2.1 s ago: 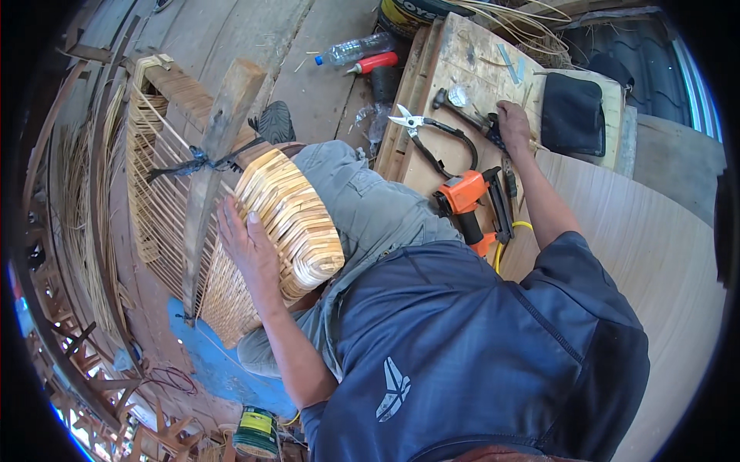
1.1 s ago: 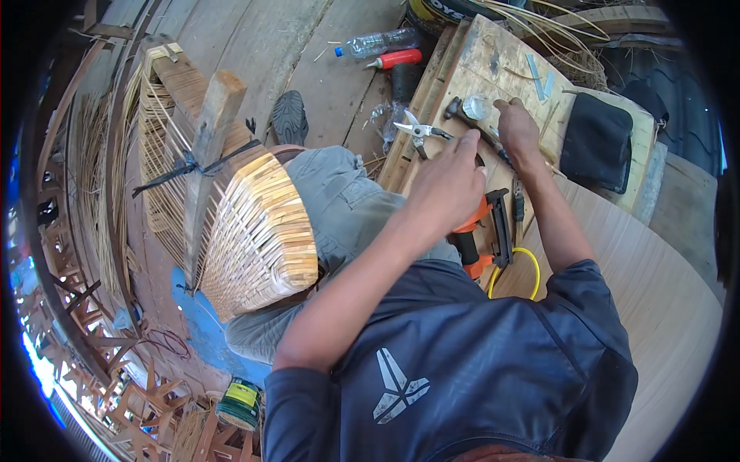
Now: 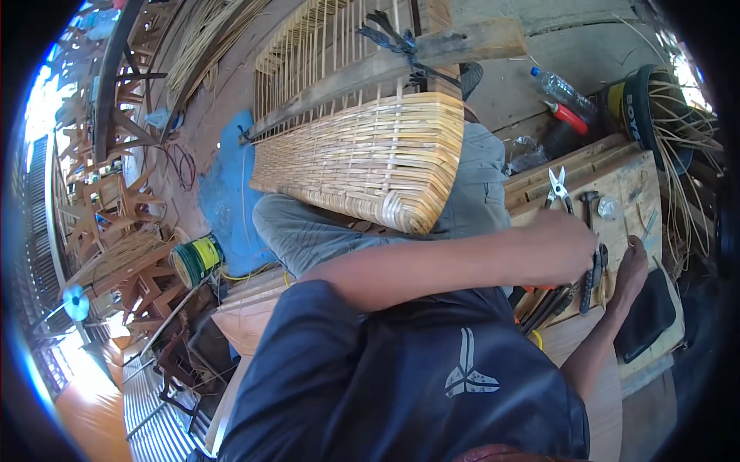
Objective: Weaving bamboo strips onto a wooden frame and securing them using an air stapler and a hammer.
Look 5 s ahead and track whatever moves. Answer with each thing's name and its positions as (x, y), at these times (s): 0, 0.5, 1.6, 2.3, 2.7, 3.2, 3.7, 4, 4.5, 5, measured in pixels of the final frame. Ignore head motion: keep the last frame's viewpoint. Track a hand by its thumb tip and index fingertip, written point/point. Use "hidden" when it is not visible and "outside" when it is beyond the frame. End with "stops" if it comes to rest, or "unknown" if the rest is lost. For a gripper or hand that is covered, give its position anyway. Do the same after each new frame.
short thin bamboo stick: (627, 229) (507, 122) hidden hidden (438, 104) (424, 114) (426, 113) (421, 115) (416, 111) (481, 94)
left hand: (569, 255)/(562, 252) (385, 98)/(406, 88) (393, 85)/(406, 82) (393, 83)/(399, 80) (381, 102)/(393, 88) (390, 117)/(394, 108) (393, 115)/(397, 104) (390, 117)/(393, 105) (397, 105)/(398, 101) (384, 115)/(399, 105)
right hand: (631, 246)/(631, 237) (538, 141)/(531, 127) (455, 96)/(454, 89) (456, 94)/(445, 85) (474, 110)/(463, 97) (460, 121)/(452, 111) (459, 123)/(447, 111) (450, 125)/(438, 113) (446, 120)/(444, 114) (501, 114)/(499, 105)

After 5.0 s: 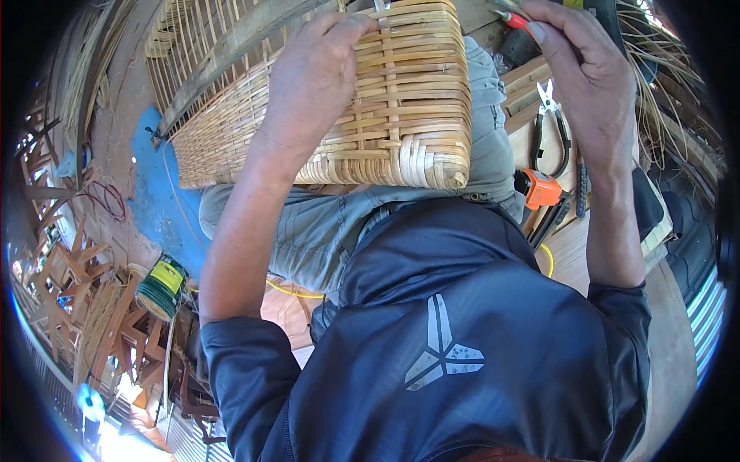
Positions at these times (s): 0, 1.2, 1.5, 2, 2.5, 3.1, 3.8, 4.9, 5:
wooden frame with woven bamboo: (289, 64) (291, 63) (294, 67) (295, 40) (284, 59) (266, 67) (290, 49) (290, 58) (290, 50)
short thin bamboo stick: (511, 7) outside (549, 64) (608, 132) hidden hidden hidden hidden hidden
left hand: (352, 43)/(372, 26) (372, 7)/(368, 18) (384, 1)/(373, 29) (312, 83)/(300, 58) (362, 151)/(316, 111) (316, 121)/(289, 95) (224, 90)/(222, 93) (213, 97)/(205, 96) (211, 95)/(203, 94)
right hand: (543, 35)/(536, 23) (470, 22)/(460, 9) (544, 47)/(534, 41) (603, 146)/(607, 143) (582, 114)/(581, 110) (469, 95)/(471, 46) (426, 61)/outside outside outside

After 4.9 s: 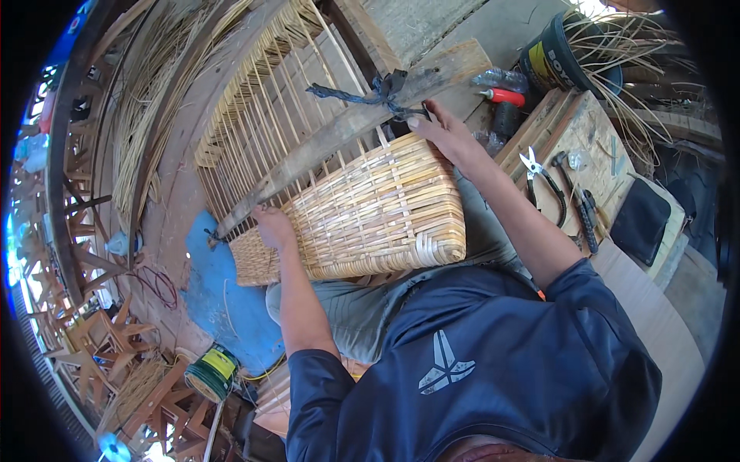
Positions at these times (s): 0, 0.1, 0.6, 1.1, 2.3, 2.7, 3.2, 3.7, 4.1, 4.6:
wooden frame with woven bamboo: (324, 173) (322, 166) (307, 159) (319, 144) (327, 157) (327, 157) (319, 140) (314, 148) (313, 159) (326, 155)
left hand: (266, 208)/(259, 207) (264, 206)/(256, 204) (260, 206)/(246, 208) (419, 205)/(389, 163) (551, 427)/(555, 415) (414, 287)/(366, 240) (424, 279)/(372, 240) (397, 277)/(367, 245) (401, 270)/(369, 241) (402, 269)/(372, 243)
right hand: (419, 118)/(428, 102) (406, 122)/(423, 101) (423, 110)/(433, 92) (511, 141)/(523, 129) (476, 179)/(474, 156) (461, 190)/(465, 160) (464, 186)/(466, 152) (464, 188)/(466, 153) (462, 184)/(460, 143) (454, 168)/(450, 125)

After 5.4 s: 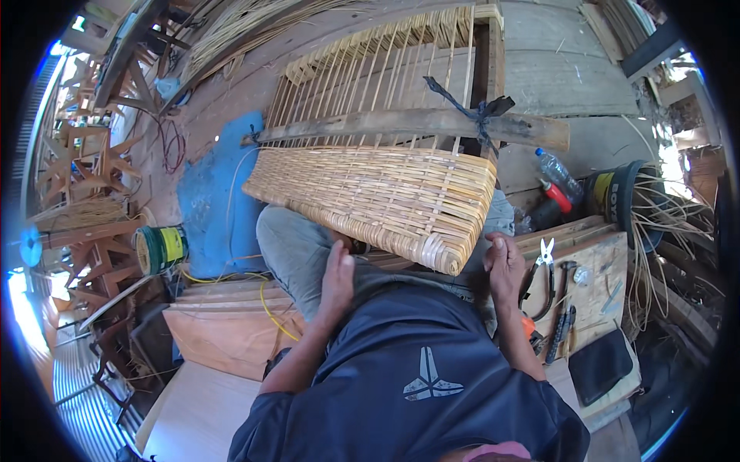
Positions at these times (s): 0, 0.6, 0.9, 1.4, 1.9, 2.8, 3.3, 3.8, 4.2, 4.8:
wooden frame with woven bamboo: (382, 150) (376, 143) (387, 138) (378, 149) (386, 142) (378, 167) (367, 151) (385, 151) (389, 156) (379, 177)
left hand: (347, 258)/(337, 241) (283, 196)/(297, 194) (285, 194)/(300, 184) (274, 198)/(292, 190) unknown
right hand: (499, 238)/(490, 233) (468, 254)/(492, 229) (465, 261)/(499, 231) (536, 87)/(531, 91) (503, 36)/(504, 42) (531, 134)/(528, 134) (541, 237)/(537, 219) (558, 167)/(549, 159) (553, 163)/(549, 159) (555, 187)/(558, 187)

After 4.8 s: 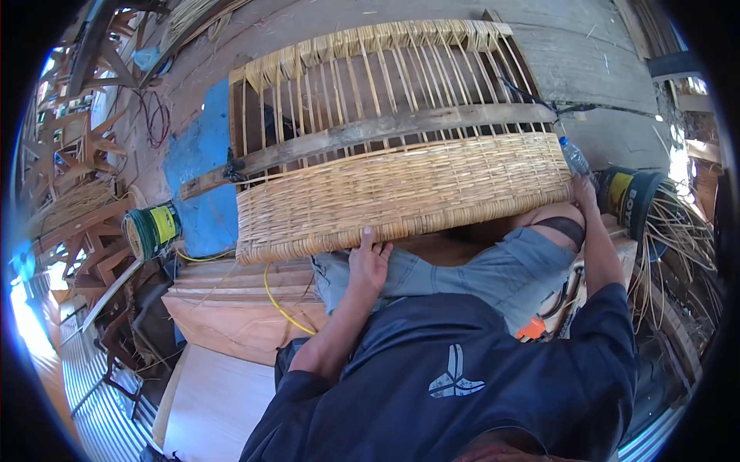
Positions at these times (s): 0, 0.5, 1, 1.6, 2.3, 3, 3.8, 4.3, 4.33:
long flexible bamboo strip: (289, 172) (289, 172) (266, 194) (344, 182) (500, 244) (387, 234) (434, 197) (435, 140) (433, 142)
left hand: (370, 229)/(368, 224) (371, 234)/(380, 232) (263, 210)/(257, 196) (207, 280)/(214, 273) (417, 247)/(403, 249) (339, 268)/(331, 275) (413, 199)/(402, 204) (416, 154)/(412, 159) (415, 155)/(411, 160)
right hand: (571, 176)/(573, 175) (415, 150)/(416, 134) (277, 219)/(289, 209) (626, 128)/(622, 124) (564, 208)/(568, 201) (614, 152)/(613, 148) (457, 190)/(462, 188) (452, 143)/(456, 142) (450, 143)/(454, 142)

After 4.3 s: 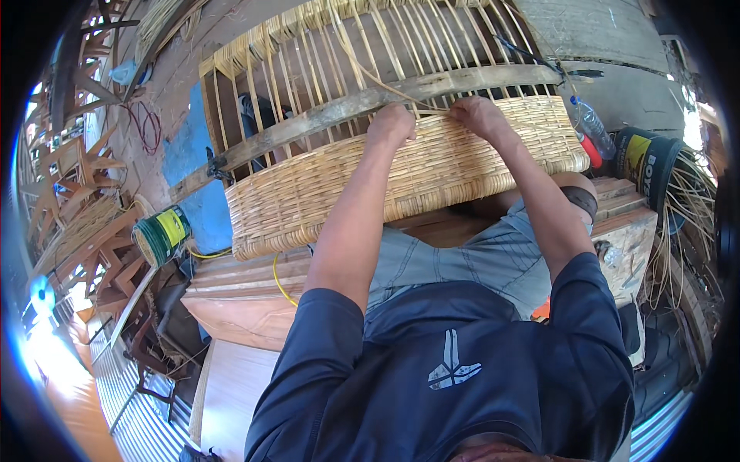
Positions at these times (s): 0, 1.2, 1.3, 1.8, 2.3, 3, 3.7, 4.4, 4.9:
long flexible bamboo strip: (430, 112) (350, 135) (344, 138) (359, 123) (318, 144) (301, 149) (393, 120) (326, 144) (339, 137)
left hand: (413, 128)/(409, 134) (321, 150)/(322, 152) (316, 151)/(318, 150) (333, 138)/(334, 145) (279, 162)/(282, 162) (265, 170)/(267, 167) (255, 164)/(262, 157) (130, 276)/(126, 271) (276, 169)/(264, 160)
right hand: (450, 112)/(455, 111) (356, 124)/(356, 116) (344, 138)/(345, 133) (351, 130)/(356, 124) (306, 147)/(318, 143) (323, 146)/(320, 137) (627, 71)/(624, 68) (526, 56)/(518, 47) unknown

